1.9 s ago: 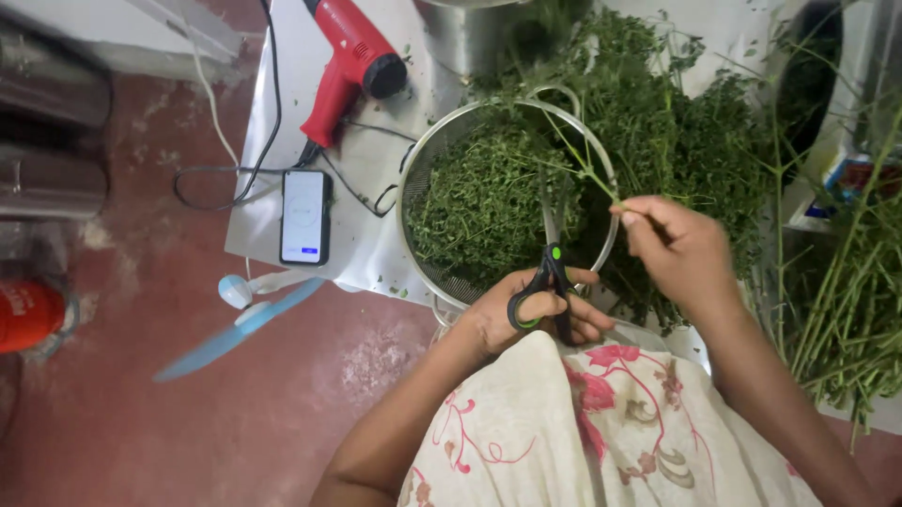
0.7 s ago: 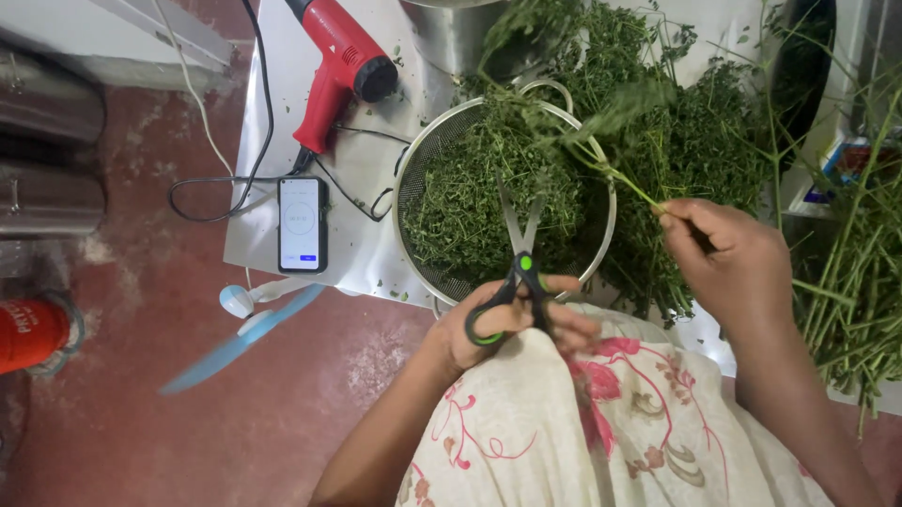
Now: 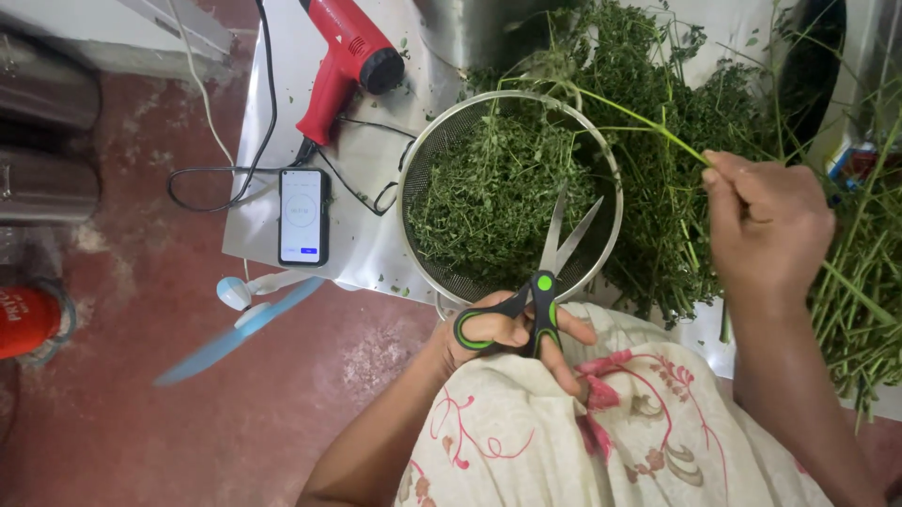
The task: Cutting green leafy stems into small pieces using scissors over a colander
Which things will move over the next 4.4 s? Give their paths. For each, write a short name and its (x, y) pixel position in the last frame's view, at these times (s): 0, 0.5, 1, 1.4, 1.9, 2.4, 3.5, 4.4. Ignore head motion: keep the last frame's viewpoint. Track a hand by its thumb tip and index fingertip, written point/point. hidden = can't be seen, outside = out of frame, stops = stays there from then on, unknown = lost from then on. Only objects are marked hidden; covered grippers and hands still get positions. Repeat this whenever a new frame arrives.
black and green scissors: (544, 283) (567, 246) (538, 257) (537, 208) (528, 250) (545, 236) (550, 238) (523, 220)
long leafy green stem: (691, 152) (659, 199) (676, 183) (665, 202) (672, 196) (660, 213) (683, 238) hidden
left hand: (524, 344)/(591, 343) (568, 295)/(603, 294) (524, 309)/(594, 292) (537, 265)/(590, 243) (538, 299)/(576, 277) (535, 301)/(601, 277) (556, 293)/(581, 245) (549, 263)/(556, 241)
right hand: (713, 168)/(706, 164) (686, 224)/(679, 206) (719, 212)/(718, 198) (712, 235)/(713, 214) (720, 230)/(705, 222) (727, 251)/(713, 232) (775, 275)/(757, 251) outside

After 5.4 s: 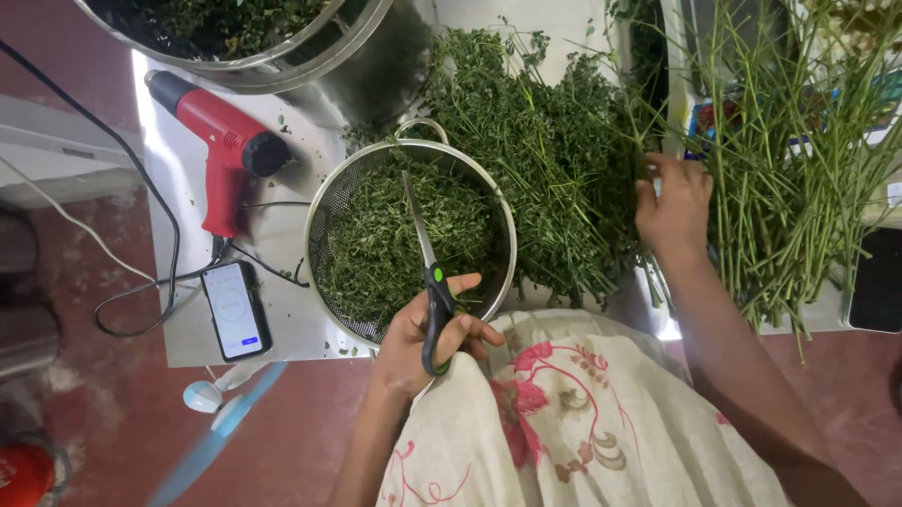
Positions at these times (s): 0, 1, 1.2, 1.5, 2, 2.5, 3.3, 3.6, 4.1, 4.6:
black and green scissors: (435, 276) (449, 278) (448, 277) (447, 279) (448, 276) (434, 280) (454, 280) (455, 282) (459, 351) (472, 323)
thin bare green stem: hidden (639, 135) (653, 121) (881, 96) hidden hidden hidden hidden hidden hidden
branched leafy green sprig: hidden hidden hidden hidden hidden hidden (605, 171) (734, 89) (500, 105) (382, 189)
left hand: (465, 321)/(476, 278) (480, 324)/(489, 279) (483, 318)/(488, 281) (480, 319)/(487, 282) (484, 317)/(487, 278) (472, 322)/(474, 281) (486, 327)/(493, 281) (484, 334)/(495, 283) (451, 438)/(525, 357) (475, 402)/(541, 344)
right hand: (639, 183)/(648, 158) (641, 182)/(646, 168) (654, 190)/(653, 158) (843, 135)/(871, 95) (839, 149)/(871, 127) (637, 202)/(634, 195) (689, 210)/(679, 202) (774, 154)/(767, 164) (577, 147)/(573, 135) (460, 206)/(464, 208)

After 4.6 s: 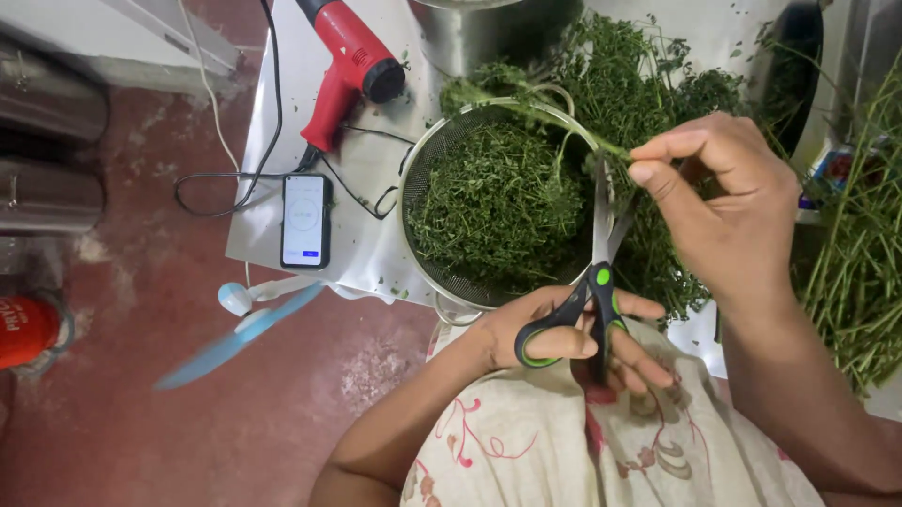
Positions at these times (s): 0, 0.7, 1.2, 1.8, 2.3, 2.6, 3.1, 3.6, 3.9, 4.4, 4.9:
black and green scissors: (602, 277) (592, 241) (567, 255) (546, 242) (549, 236) (542, 235) (546, 248) (538, 233) (540, 229) (490, 226) (473, 228)
branched leafy green sprig: (561, 121) (532, 149) (553, 124) (542, 164) (556, 192) (568, 189) (603, 152) (606, 197) (599, 210) hidden hidden
left hand: (594, 348)/(661, 318) (597, 310)/(642, 273) (586, 308)/(612, 295) (550, 308)/(608, 265) (568, 283)/(592, 272) (558, 282)/(580, 269) (546, 296)/(582, 285) (549, 268)/(579, 253) (550, 282)/(575, 257) (519, 274)/(536, 257) (489, 271)/(511, 251)
right hand: (634, 158)/(642, 160) (603, 180)/(608, 177) (608, 165)/(612, 163) (609, 183)/(612, 181) (628, 214)/(626, 217) (640, 216)/(637, 216) (680, 188)/(681, 186) (680, 210)/(681, 209) (675, 223)/(674, 224) outside (784, 235)/(783, 235)

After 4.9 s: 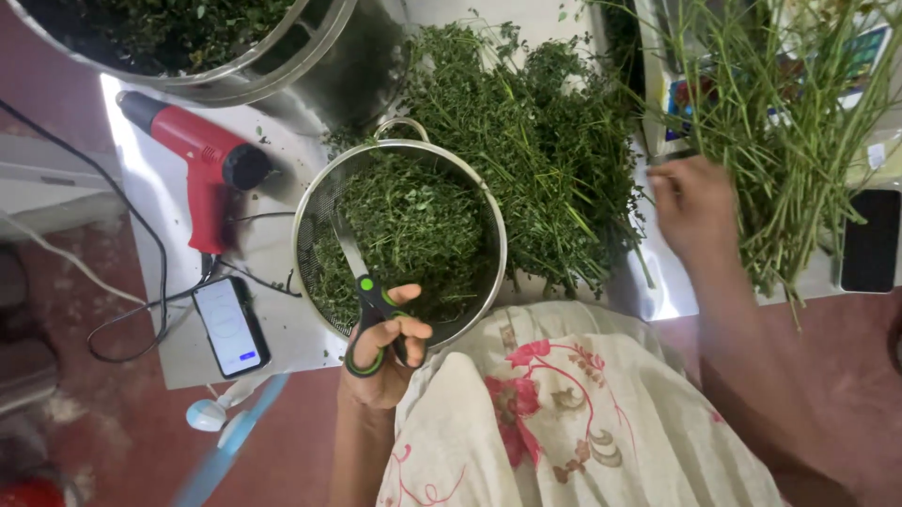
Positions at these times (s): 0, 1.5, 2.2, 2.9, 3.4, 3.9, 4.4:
black and green scissors: (366, 284) (413, 301) (440, 311) (438, 274) (409, 296) (396, 254) (436, 260)
leafy green stalk: hidden (502, 110) (374, 173) (385, 176) (404, 158) (393, 183) (392, 195)
left hand: (396, 320)/(415, 288) (441, 362)/(471, 319) (450, 380)/(511, 319) (469, 322)/(497, 302) (413, 355)/(468, 297) (427, 320)/(463, 270) (458, 312)/(476, 269)
right hand: (658, 172)/(657, 173) (537, 166)/(526, 161) (422, 218)/(419, 213) (441, 226)/(433, 216) (458, 212)/(453, 207) (467, 226)/(460, 224) (432, 204)/(427, 218)

